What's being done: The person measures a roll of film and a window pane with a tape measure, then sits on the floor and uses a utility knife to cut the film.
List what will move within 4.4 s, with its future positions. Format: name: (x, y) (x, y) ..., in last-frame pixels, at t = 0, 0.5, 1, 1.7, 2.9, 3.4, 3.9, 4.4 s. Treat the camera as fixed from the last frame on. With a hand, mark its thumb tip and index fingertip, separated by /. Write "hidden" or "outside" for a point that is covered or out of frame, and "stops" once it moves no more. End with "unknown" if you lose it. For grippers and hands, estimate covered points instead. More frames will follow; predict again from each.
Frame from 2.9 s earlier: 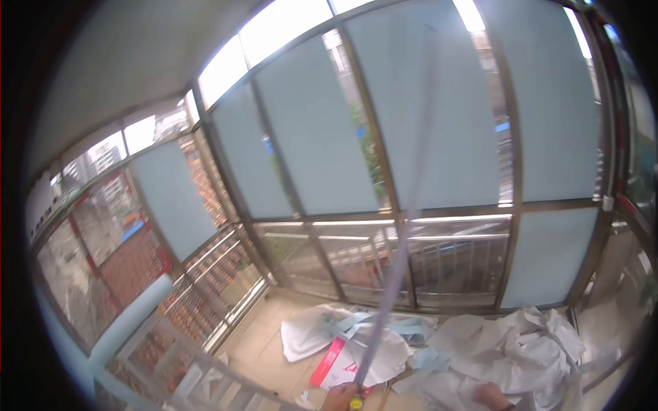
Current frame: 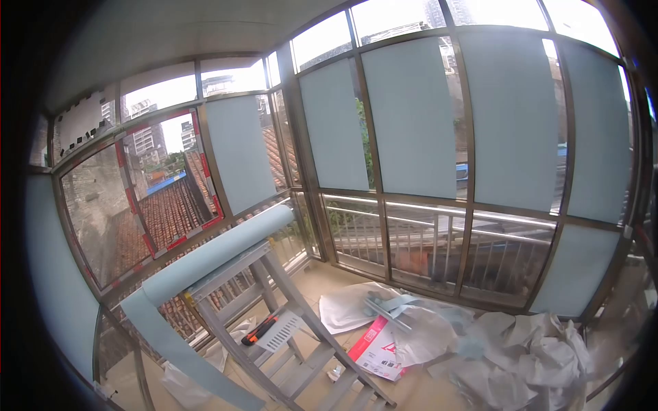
yellow tape measure: hidden hidden hidden hidden (356, 396) (290, 353) (257, 321) (237, 297)

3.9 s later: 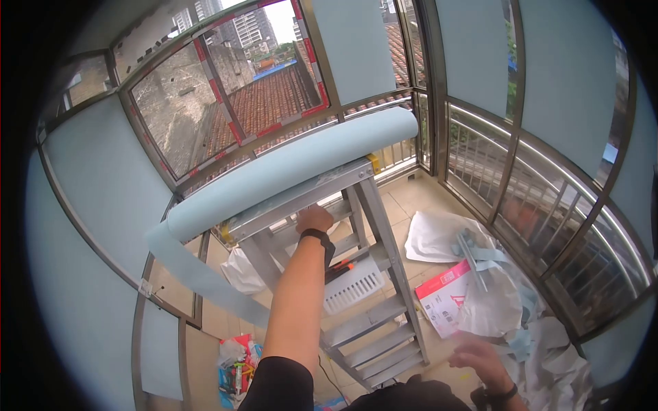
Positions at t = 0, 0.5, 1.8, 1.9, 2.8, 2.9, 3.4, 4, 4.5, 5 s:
yellow tape measure: (324, 266) (311, 218) (311, 218) (311, 218) (311, 218) (311, 218) (310, 214) hidden hidden hidden
roll of light blue film: (286, 164) (286, 164) (246, 145) (274, 130) outside outside outside outside outside outside
orange and black utility knife: (338, 271) (338, 271) (338, 271) (338, 271) (338, 271) (331, 257) (302, 209) (275, 207) hidden hidden
left hand: (322, 212)/(315, 206) (331, 243)/(318, 230) (299, 398)/(298, 389) (305, 391)/(304, 382) (321, 276)/(325, 257) (321, 275)/(324, 255) (314, 225)/(300, 222) (315, 197)/(309, 183) (423, 278)/(416, 262) outside
right hand: (460, 357)/(455, 353) (440, 332)/(434, 327) (299, 227)/(287, 166) (321, 265)/(318, 184) outside outside outside outside outside outside

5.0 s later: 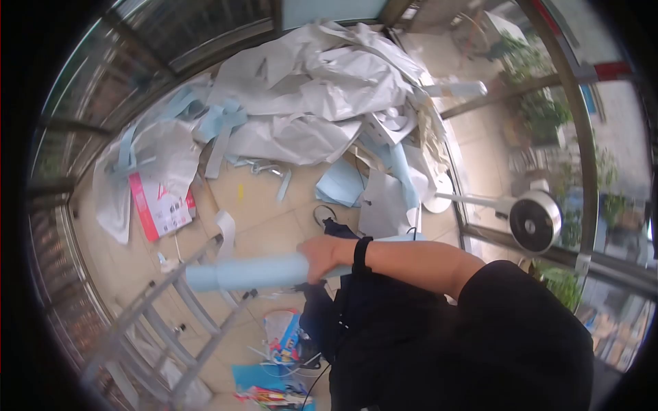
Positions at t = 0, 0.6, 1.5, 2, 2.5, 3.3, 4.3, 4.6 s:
yellow tape measure: hidden (304, 387) (318, 290) hidden hidden (326, 313) (328, 302) (329, 298)
roll of light blue film: (283, 270) (284, 283) (290, 236) (283, 255) (291, 255) (270, 261) (270, 282) (312, 278)
orange and black utility knife: hidden (307, 382) (318, 289) (367, 356) (350, 337) (325, 307) (313, 281) (293, 324)
left hand: (199, 398)/(189, 398) (312, 381)/(305, 387) (322, 289)/(313, 294) (371, 351)/(363, 355) (472, 349)/(461, 358) (333, 307)/(324, 313) (317, 281)/(313, 288) (297, 320)/(296, 324)
right hand: (315, 279)/(306, 255) (313, 295)/(300, 276) (274, 241)/(277, 234) (272, 254)/(278, 254) (273, 264)/(274, 263) (259, 266)/(258, 263) (294, 265)/(279, 264) (344, 258)/(322, 257)

